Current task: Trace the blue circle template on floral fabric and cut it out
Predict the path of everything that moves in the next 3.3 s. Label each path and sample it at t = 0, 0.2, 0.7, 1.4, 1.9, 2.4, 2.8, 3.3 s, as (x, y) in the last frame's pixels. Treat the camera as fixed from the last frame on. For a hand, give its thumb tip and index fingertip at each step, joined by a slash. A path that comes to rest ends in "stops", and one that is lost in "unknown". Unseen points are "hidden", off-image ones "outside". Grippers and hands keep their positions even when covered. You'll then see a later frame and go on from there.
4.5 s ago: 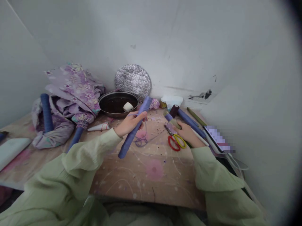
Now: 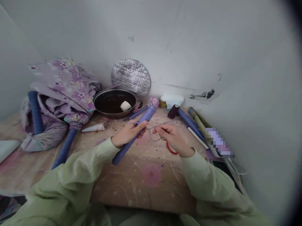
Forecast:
blue thread-wrapped roll: (135, 134) (137, 137) (142, 136) (142, 133) (140, 128) (142, 126) stops
red and yellow scissors: (172, 146) (172, 146) (172, 146) (171, 140) (177, 139) (160, 154) (156, 150) (156, 148)
left hand: (148, 121)/(144, 131) (145, 118)/(147, 132) (149, 117)/(155, 126) (149, 115)/(153, 123) (141, 110)/(149, 119) (141, 112)/(154, 119) (142, 114)/(155, 121) (142, 118)/(148, 124)
right hand: (156, 128)/(154, 134) (157, 129)/(154, 135) (157, 134)/(153, 139) (171, 143)/(175, 140) (176, 140)/(175, 142) (167, 147)/(152, 161) (164, 143)/(148, 158) (166, 142)/(150, 156)

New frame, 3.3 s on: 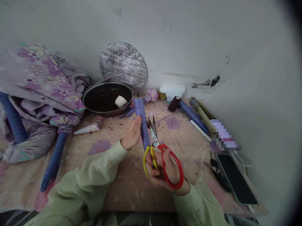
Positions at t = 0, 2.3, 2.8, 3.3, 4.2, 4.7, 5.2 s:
blue thread-wrapped roll: (143, 127) (135, 133) (138, 139) (140, 151) (137, 156) stops
red and yellow scissors: (158, 154) (177, 139) stops
left hand: (138, 117)/(147, 122) (129, 111)/(145, 113) (140, 114)/(149, 124) (154, 129)/(155, 138) (147, 132)/(148, 137) stops
right hand: (170, 147)/(151, 163) (232, 63)/(223, 70) (161, 119)/(157, 114) (157, 133)/(153, 133) (150, 136)/(148, 134) (151, 135)/(149, 136) (147, 138)/(148, 138)

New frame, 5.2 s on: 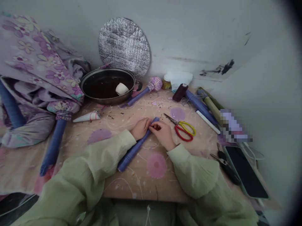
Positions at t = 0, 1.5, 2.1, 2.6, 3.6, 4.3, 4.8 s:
left hand: (151, 120)/(150, 126) (151, 124)/(147, 126) (149, 127)/(149, 127) (151, 126)/(150, 127) (150, 125)/(150, 125) stops
right hand: (150, 127)/(150, 127) (151, 126)/(150, 127) (152, 127)/(149, 127) (154, 124)/(151, 125) (156, 125)/(155, 127) (160, 130)/(158, 131) (160, 128)/(161, 129)

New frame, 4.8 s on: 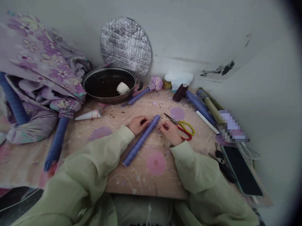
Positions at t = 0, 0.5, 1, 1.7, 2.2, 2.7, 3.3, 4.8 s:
left hand: (149, 122)/(149, 123) (150, 122)/(149, 123) (148, 120)/(146, 121) (151, 121)/(151, 121) (154, 119)/(155, 119) (152, 121)/(152, 122) stops
right hand: (160, 127)/(160, 128) (157, 125)/(154, 123) (154, 120)/(154, 121) (153, 122)/(152, 121) (153, 122)/(152, 123) (153, 121)/(151, 120) (153, 122)/(152, 121) (155, 122)/(154, 124)

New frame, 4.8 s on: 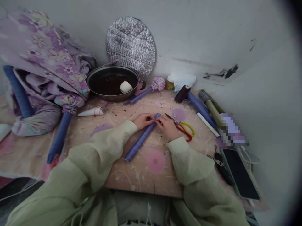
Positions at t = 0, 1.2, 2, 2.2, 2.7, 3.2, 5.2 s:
right hand: (156, 121)/(155, 123) (156, 123)/(154, 125) (160, 126)/(160, 129) (160, 127)/(161, 129) (161, 120)/(159, 119) (159, 119)/(158, 117) unknown

